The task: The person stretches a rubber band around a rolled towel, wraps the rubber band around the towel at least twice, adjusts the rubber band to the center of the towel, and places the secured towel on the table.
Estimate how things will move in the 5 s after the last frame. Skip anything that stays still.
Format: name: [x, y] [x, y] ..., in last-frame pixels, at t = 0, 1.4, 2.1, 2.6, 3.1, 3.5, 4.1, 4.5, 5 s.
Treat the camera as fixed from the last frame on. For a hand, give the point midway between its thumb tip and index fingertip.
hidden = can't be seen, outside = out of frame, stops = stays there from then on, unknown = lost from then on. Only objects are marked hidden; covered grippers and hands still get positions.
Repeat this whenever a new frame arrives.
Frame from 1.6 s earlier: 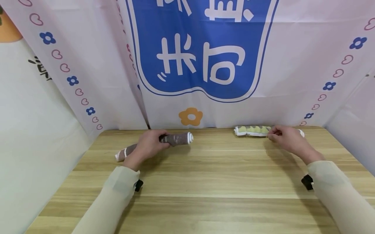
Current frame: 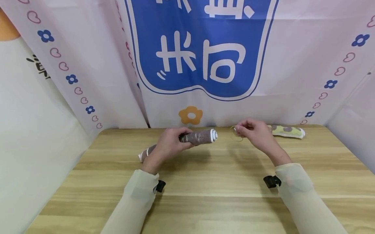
brown rolled towel: [177, 142] [180, 149] [183, 150] [181, 150] [175, 146] [174, 146] [176, 147] stops
yellow rubber band: [237, 133] [225, 142] [211, 142] [207, 143] [208, 136] [206, 137] [200, 137] [199, 135] [197, 135]
left hand: [188, 140] [197, 146] [203, 143] [200, 145] [194, 137] [192, 135] [191, 132] [197, 134] [193, 130]
right hand: [231, 128] [218, 135] [211, 137] [210, 139] [212, 139] [209, 141] [198, 145] [195, 144] [195, 148]

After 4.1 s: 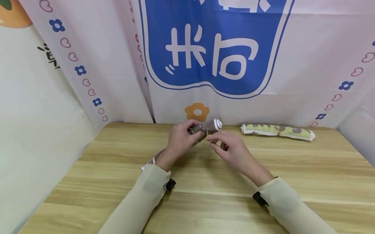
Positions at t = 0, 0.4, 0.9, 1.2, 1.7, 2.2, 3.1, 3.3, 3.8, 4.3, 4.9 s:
brown rolled towel: [182, 143] [184, 144] [184, 142] [184, 141] [189, 142] [187, 143] [186, 146] [186, 146] [185, 144] [186, 142] [192, 146]
yellow rubber band: [207, 135] [206, 132] [204, 132] [206, 132] [211, 133] [210, 134] [203, 129] [208, 123] [208, 128] [207, 129] [216, 135]
left hand: [197, 129] [203, 131] [200, 127] [199, 126] [202, 127] [198, 123] [195, 123] [194, 123] [194, 119] [194, 118] [205, 128]
right hand: [204, 143] [202, 141] [201, 145] [204, 142] [210, 141] [206, 149] [199, 138] [207, 129] [205, 133] [208, 134] [214, 130]

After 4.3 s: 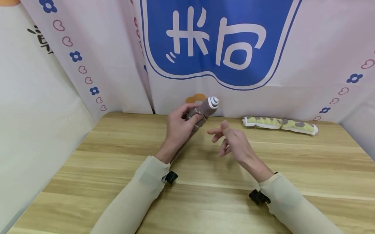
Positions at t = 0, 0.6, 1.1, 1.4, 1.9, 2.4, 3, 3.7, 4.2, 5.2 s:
brown rolled towel: [186, 135] [193, 139] [188, 140] [185, 138] [178, 138] [180, 140] [186, 138] [189, 140] [189, 140] [193, 140]
yellow rubber band: [209, 122] [218, 128] [217, 131] [214, 133] [215, 134] [220, 137] [218, 138] [216, 139] [215, 136] [212, 124]
left hand: [195, 110] [207, 121] [204, 123] [203, 127] [201, 131] [203, 137] [208, 139] [213, 139] [210, 134] [202, 117]
right hand: [210, 127] [216, 123] [217, 123] [215, 124] [214, 125] [211, 131] [209, 139] [209, 140] [211, 137] [211, 130]

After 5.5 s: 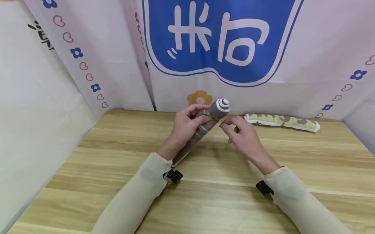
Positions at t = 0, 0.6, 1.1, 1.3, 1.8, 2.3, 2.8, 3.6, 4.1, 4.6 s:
brown rolled towel: [195, 137] [196, 140] [190, 133] [186, 133] [187, 138] [191, 138] [198, 138] [193, 139] [194, 141] [196, 141]
yellow rubber band: [214, 120] [217, 121] [209, 113] [209, 114] [205, 115] [213, 117] [220, 121] [214, 120] [215, 118] [221, 113]
left hand: [204, 112] [207, 114] [192, 102] [186, 102] [193, 107] [202, 111] [210, 115] [203, 110] [204, 114] [204, 113]
right hand: [216, 126] [214, 124] [218, 133] [219, 132] [211, 133] [217, 126] [223, 126] [210, 139] [215, 127] [219, 116]

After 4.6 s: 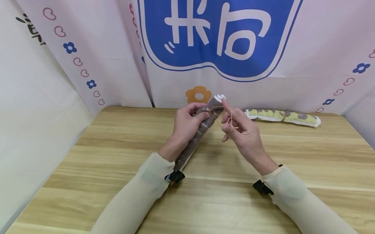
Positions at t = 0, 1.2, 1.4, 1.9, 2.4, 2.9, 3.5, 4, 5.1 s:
brown rolled towel: [195, 138] [197, 134] [195, 133] [186, 134] [184, 134] [186, 135] [188, 135] [191, 136] [196, 137]
yellow rubber band: [220, 110] [223, 114] [220, 119] [217, 126] [224, 129] [222, 128] [221, 129] [220, 128] [213, 115]
left hand: [203, 110] [209, 108] [208, 111] [207, 120] [209, 126] [213, 131] [216, 129] [215, 127] [203, 107]
right hand: [219, 113] [220, 112] [218, 112] [217, 117] [215, 120] [210, 130] [211, 132] [212, 130] [211, 124]

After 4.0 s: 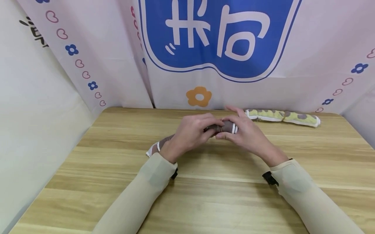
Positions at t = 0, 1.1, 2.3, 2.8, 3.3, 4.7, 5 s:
brown rolled towel: [192, 136] [197, 137] [204, 142] [204, 144] [230, 155] [221, 161] [222, 161]
yellow rubber band: [221, 128] [214, 115] [219, 114] [218, 118] [223, 116] [216, 126] [213, 126]
left hand: [215, 127] [204, 108] [210, 112] [211, 114] [213, 116] [207, 116] [206, 116]
right hand: [212, 130] [211, 124] [218, 117] [215, 122] [222, 116] [214, 134] [212, 137]

